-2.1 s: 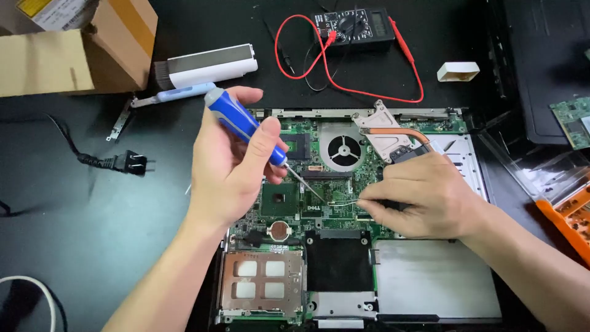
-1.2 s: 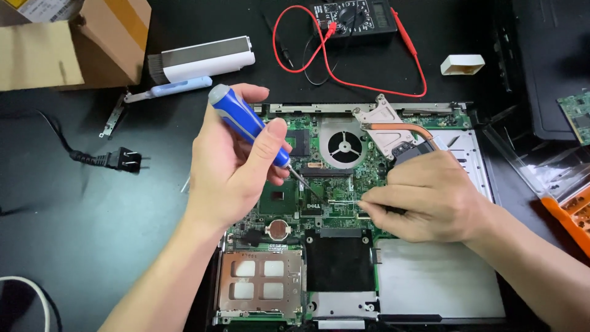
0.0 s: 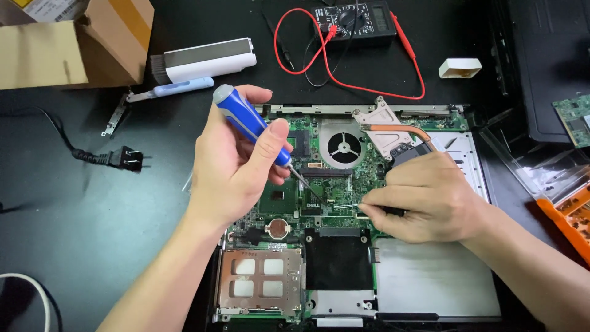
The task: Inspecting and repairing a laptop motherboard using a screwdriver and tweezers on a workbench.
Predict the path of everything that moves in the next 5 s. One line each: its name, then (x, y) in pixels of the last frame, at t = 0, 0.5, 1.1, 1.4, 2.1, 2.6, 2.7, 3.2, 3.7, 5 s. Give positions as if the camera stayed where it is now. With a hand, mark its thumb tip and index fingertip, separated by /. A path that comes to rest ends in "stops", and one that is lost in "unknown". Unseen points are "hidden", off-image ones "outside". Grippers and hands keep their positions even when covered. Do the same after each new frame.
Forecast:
blue and grey screwdriver: (252, 124) (251, 124) (252, 123) (251, 122) (254, 122) (245, 119) (248, 121) (190, 103) (222, 111) (231, 122)
metal tweezers: (358, 205) (356, 198) (356, 201) (354, 200) (355, 197) (355, 191) (354, 190) (347, 187) (352, 185) (356, 188)
left hand: (284, 125)/(268, 102) (284, 124)/(268, 101) (284, 123)/(269, 100) (283, 124)/(269, 99) (284, 127)/(271, 101) (279, 118)/(260, 99) (279, 120)/(261, 102) (209, 86)/(206, 90) (255, 112)/(230, 103) (267, 119)/(238, 116)
right hand: (362, 198)/(371, 205) (361, 190)/(370, 197) (359, 195)/(366, 200) (359, 193)/(368, 198) (360, 193)/(366, 194) (359, 186)/(365, 188) (358, 187)/(365, 189) (349, 191)/(355, 180) (356, 192)/(359, 177) (357, 191)/(365, 182)

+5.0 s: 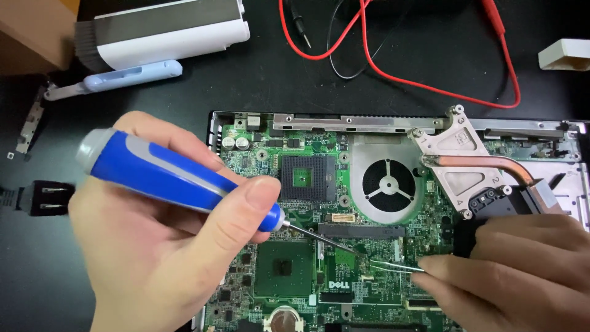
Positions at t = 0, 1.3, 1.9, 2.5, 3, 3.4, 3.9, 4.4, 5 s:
blue and grey screwdriver: (203, 189) (211, 194) stops
metal tweezers: (413, 269) (408, 276) (407, 272) (407, 272) (409, 285) (408, 286) (408, 291) (408, 298) (409, 289)
left hand: (273, 181)/(218, 171) (280, 186)/(228, 174) (283, 185)/(227, 176) (286, 191)/(230, 175) (284, 193)/(226, 177) (281, 194)/(228, 175) stops
right hand: (413, 273)/(429, 263) (414, 283)/(422, 272) (413, 280)/(420, 268) (421, 274)/(424, 273) (411, 286)/(424, 278) (407, 283)/(422, 278) (411, 288)/(425, 286) (412, 289)/(428, 292) (414, 282)/(431, 287)

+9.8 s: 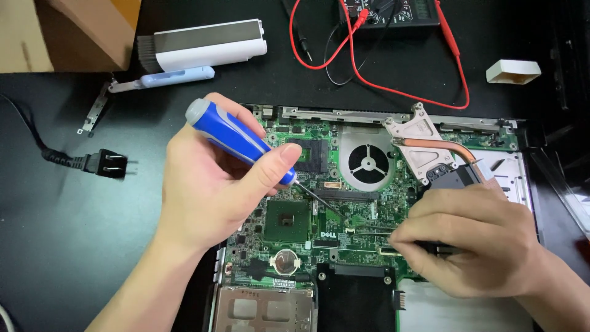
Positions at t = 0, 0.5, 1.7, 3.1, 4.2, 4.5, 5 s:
blue and grey screwdriver: (251, 149) (252, 150) (245, 162) (246, 146) stops
metal tweezers: (388, 235) (391, 237) (369, 250) (387, 254) (383, 250) (382, 255) (380, 259)
left hand: (294, 151)/(258, 141) (295, 151)/(259, 141) (286, 165)/(255, 154) (289, 151)/(256, 139) (294, 154)/(263, 138) stops
right hand: (392, 231)/(400, 235) (399, 235)/(403, 242) (376, 248)/(371, 251) (396, 260)/(389, 260) (401, 252)/(390, 254) (395, 257)/(386, 259) (390, 257)/(383, 257)

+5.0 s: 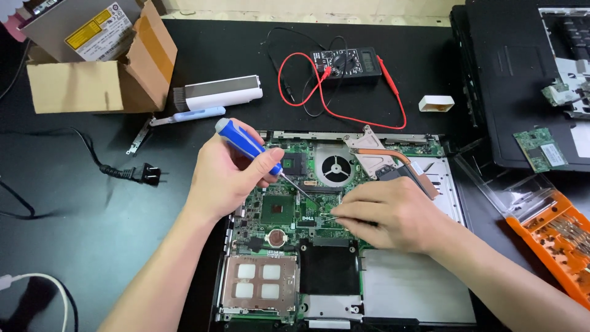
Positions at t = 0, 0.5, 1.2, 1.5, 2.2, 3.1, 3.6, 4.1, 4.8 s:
metal tweezers: (336, 218) (333, 213) (333, 211) (335, 211) (336, 210) (335, 210) (333, 212) (334, 205) (334, 204)
right hand: (342, 216)/(337, 216) (340, 210)/(336, 213) (338, 207)/(333, 211) (342, 209)/(333, 210) (341, 208)/(334, 213) (343, 207)/(335, 212) (341, 210)/(338, 215) (343, 203)/(337, 207) (343, 203)/(338, 207)

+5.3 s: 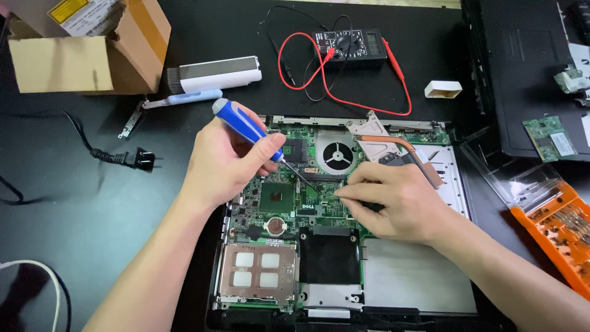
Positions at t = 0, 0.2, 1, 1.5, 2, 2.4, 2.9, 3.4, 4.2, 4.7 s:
blue and grey screwdriver: (253, 132) (253, 134) (239, 128) (246, 130) stops
left hand: (279, 140)/(263, 133) (280, 141)/(263, 133) (266, 124)/(254, 125) (272, 129)/(259, 128) (272, 130)/(258, 130) (273, 131)/(260, 130) stops

